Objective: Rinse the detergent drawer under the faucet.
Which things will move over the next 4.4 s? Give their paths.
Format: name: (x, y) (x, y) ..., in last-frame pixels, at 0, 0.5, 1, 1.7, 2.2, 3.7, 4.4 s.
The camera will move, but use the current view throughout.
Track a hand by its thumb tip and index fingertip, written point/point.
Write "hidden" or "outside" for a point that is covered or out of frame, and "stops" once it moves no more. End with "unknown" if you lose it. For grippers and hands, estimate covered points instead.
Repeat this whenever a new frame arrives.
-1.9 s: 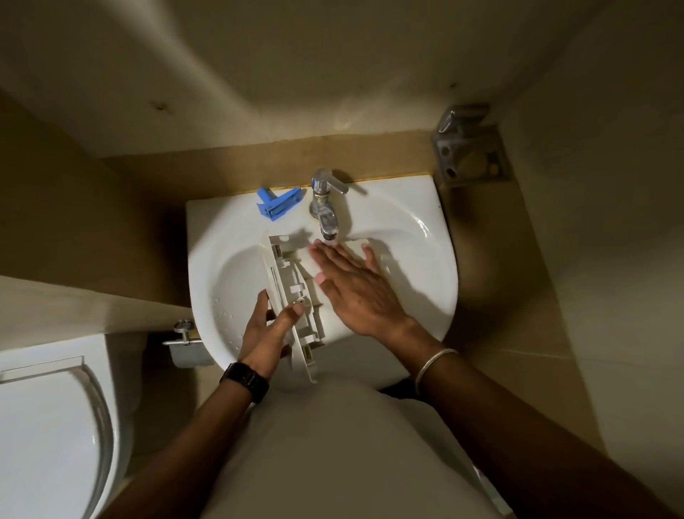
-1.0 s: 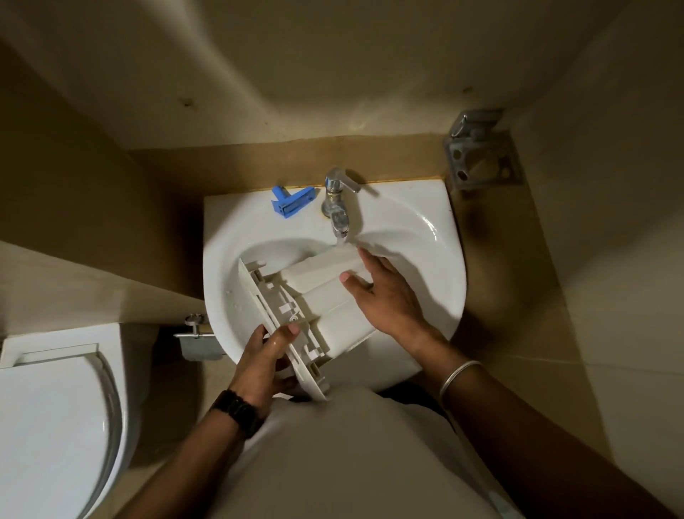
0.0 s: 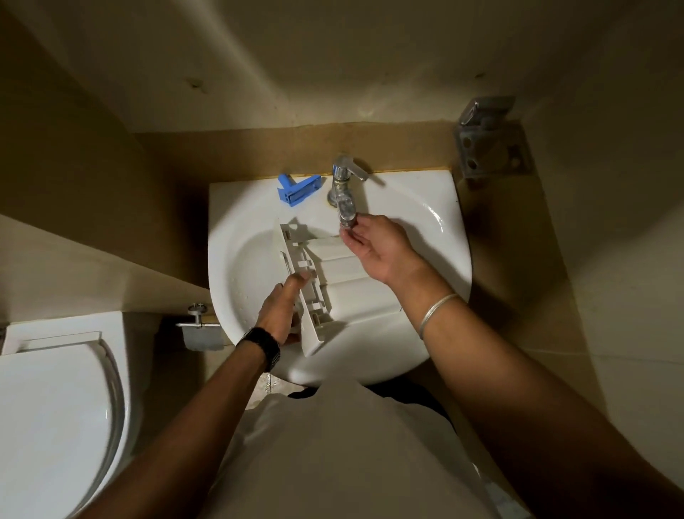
left hand: (306, 270)/(309, 280) (306, 277)/(308, 281) (317, 279)/(296, 280) (311, 281)/(295, 281) (299, 274)/(309, 275) (302, 274)/(310, 279) (302, 269)/(316, 277)
right hand: (352, 219)/(343, 217) (347, 218)/(338, 213) (360, 289)/(361, 259) (367, 288)/(365, 257) (361, 219)/(347, 218) (332, 321)/(327, 288) (353, 213)/(341, 212)

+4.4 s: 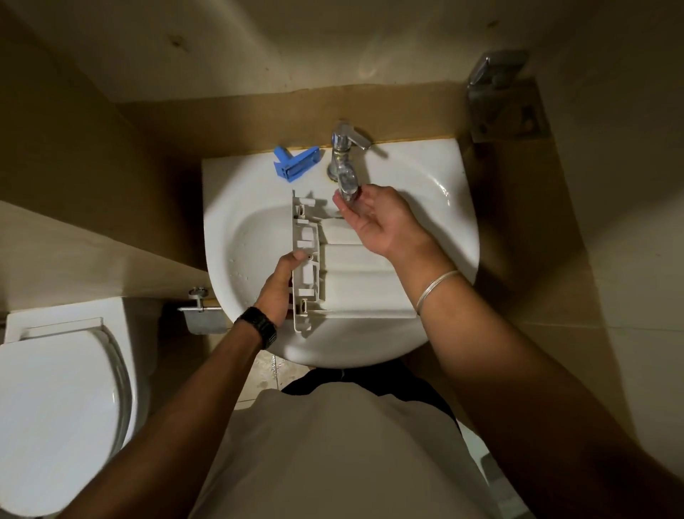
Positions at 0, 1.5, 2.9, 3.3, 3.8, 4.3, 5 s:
white plastic detergent drawer: (342, 265) (344, 262) (296, 240) (303, 246) (292, 260) (266, 258) (287, 247)
left hand: (303, 247)/(318, 256) (307, 245)/(323, 247) (333, 274)/(238, 204) (314, 264)/(237, 182) (247, 266)/(249, 243) (207, 248)/(224, 239) (247, 239)/(262, 227)
right hand: (355, 187)/(342, 186) (356, 192)/(351, 191) (328, 203)/(328, 208) (367, 235)/(345, 233) (359, 270)/(343, 266) (349, 204)/(339, 199) (407, 175)/(411, 171)

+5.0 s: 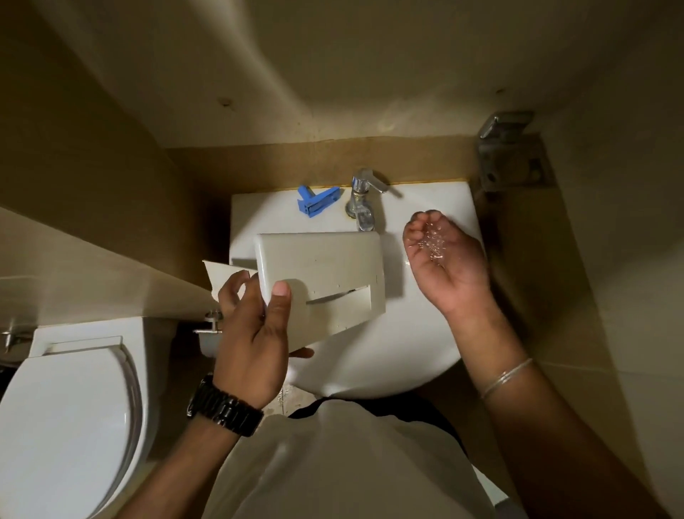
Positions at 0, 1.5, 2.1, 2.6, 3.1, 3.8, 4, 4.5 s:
white plastic detergent drawer: (313, 284) (301, 298) (303, 309) (309, 297) (317, 299) (302, 318) (300, 319) (297, 312)
left hand: (279, 276)/(291, 265) (271, 325)/(274, 295) (286, 334)/(282, 302) (337, 354)/(320, 294) (335, 361)/(318, 294) (278, 348)/(284, 314) (284, 365)/(284, 337) (287, 356)/(277, 336)
right hand: (424, 219)/(427, 216) (369, 244)/(360, 245) (396, 238)/(396, 237) (312, 279)/(318, 238) (361, 244)/(381, 225) (367, 243)/(347, 259) (369, 241)/(348, 257) (368, 241)/(360, 233)

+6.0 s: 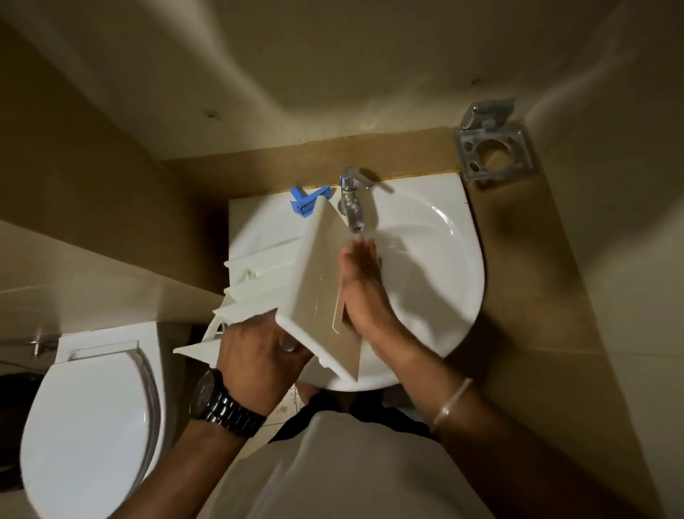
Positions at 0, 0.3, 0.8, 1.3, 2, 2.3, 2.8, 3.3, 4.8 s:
white plastic detergent drawer: (294, 294) (292, 309) (283, 304) (293, 298) (297, 301) (294, 313) (290, 308) (302, 297) (367, 293)
left hand: (317, 330)/(298, 320) (301, 351)/(284, 348) (292, 346)/(278, 343) (317, 354)/(309, 340) (303, 359)/(299, 341) (307, 359)/(291, 352) (295, 361)/(288, 344) (311, 350)/(306, 335) (319, 295)/(317, 291)
right hand: (347, 251)/(357, 241) (362, 240)/(358, 236) (365, 233)/(361, 231) (320, 259)/(310, 243) (352, 236)/(339, 242) (369, 245)/(358, 239) (384, 221)/(387, 221) (340, 228)/(343, 224) (400, 330)/(411, 309)

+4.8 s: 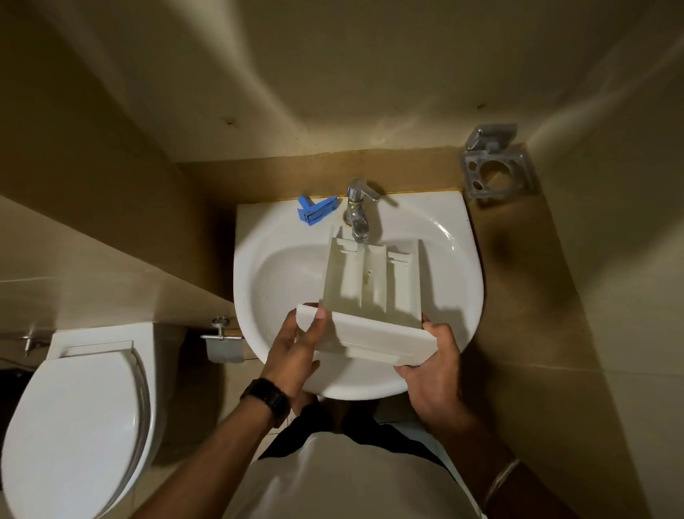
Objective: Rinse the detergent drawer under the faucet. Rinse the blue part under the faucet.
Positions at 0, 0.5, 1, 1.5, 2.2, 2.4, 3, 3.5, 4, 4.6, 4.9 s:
white plastic detergent drawer: (370, 302) (349, 300) (335, 294) (348, 284) (349, 330) (353, 336) (354, 324) (356, 323) (352, 328) stops
small blue plastic insert: (316, 210) (316, 210) (316, 210) (316, 210) (316, 210) (316, 210) (316, 210) (316, 210) (330, 201) (362, 269) (359, 265)
left hand: (324, 301)/(320, 298) (284, 310)/(295, 313) (297, 326)/(293, 337) (311, 328)/(305, 330) (283, 320)/(300, 329) (284, 309)/(296, 320) (297, 320)/(308, 325) (298, 322)/(300, 322) (278, 328)/(279, 321) (304, 259)/(302, 252) (357, 256)/(348, 246)
right hand: (400, 341)/(411, 320) (399, 328)/(393, 308) (393, 320)/(379, 299) (405, 313)/(387, 289) (415, 323)/(402, 340) (421, 294)/(407, 326) (414, 292)/(406, 317) (403, 298)/(418, 313) (312, 220)/(309, 200) (353, 266)/(379, 272) (356, 256)/(362, 266)

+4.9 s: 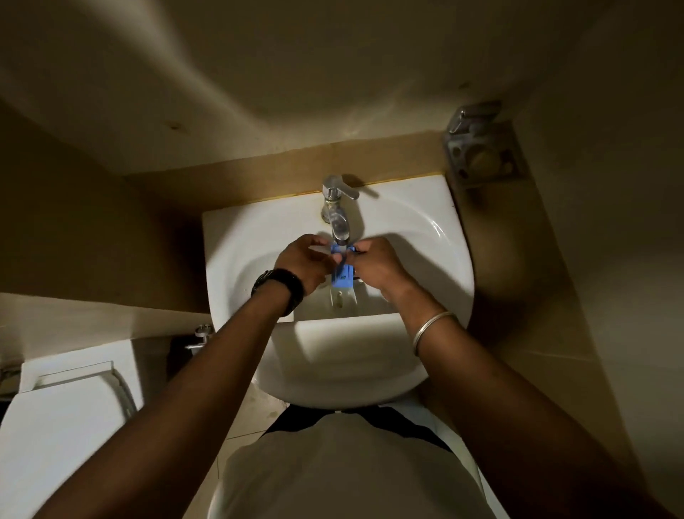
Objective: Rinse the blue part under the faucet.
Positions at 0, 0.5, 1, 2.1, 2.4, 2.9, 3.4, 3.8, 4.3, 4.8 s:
small blue plastic insert: (343, 268) (340, 263) (348, 258) (364, 261) (352, 258) (339, 261) (340, 259) (350, 257) (341, 255) (343, 256)
left hand: (340, 259)/(330, 249) (339, 244)/(335, 254) (329, 263)/(327, 255) (343, 261)/(342, 252) (339, 260)/(342, 248) (331, 269)/(324, 254) (336, 259)/(333, 258) (334, 241)/(336, 259) (324, 257)/(325, 256) (338, 251)/(331, 257)
right hand: (339, 257)/(347, 267) (337, 247)/(337, 256) (357, 265)/(338, 264) (376, 265)/(376, 257) (362, 266)/(366, 258) (342, 261)/(345, 251) (342, 255)/(343, 256) (357, 242)/(355, 249) (353, 259)/(348, 253) (347, 251)/(341, 250)

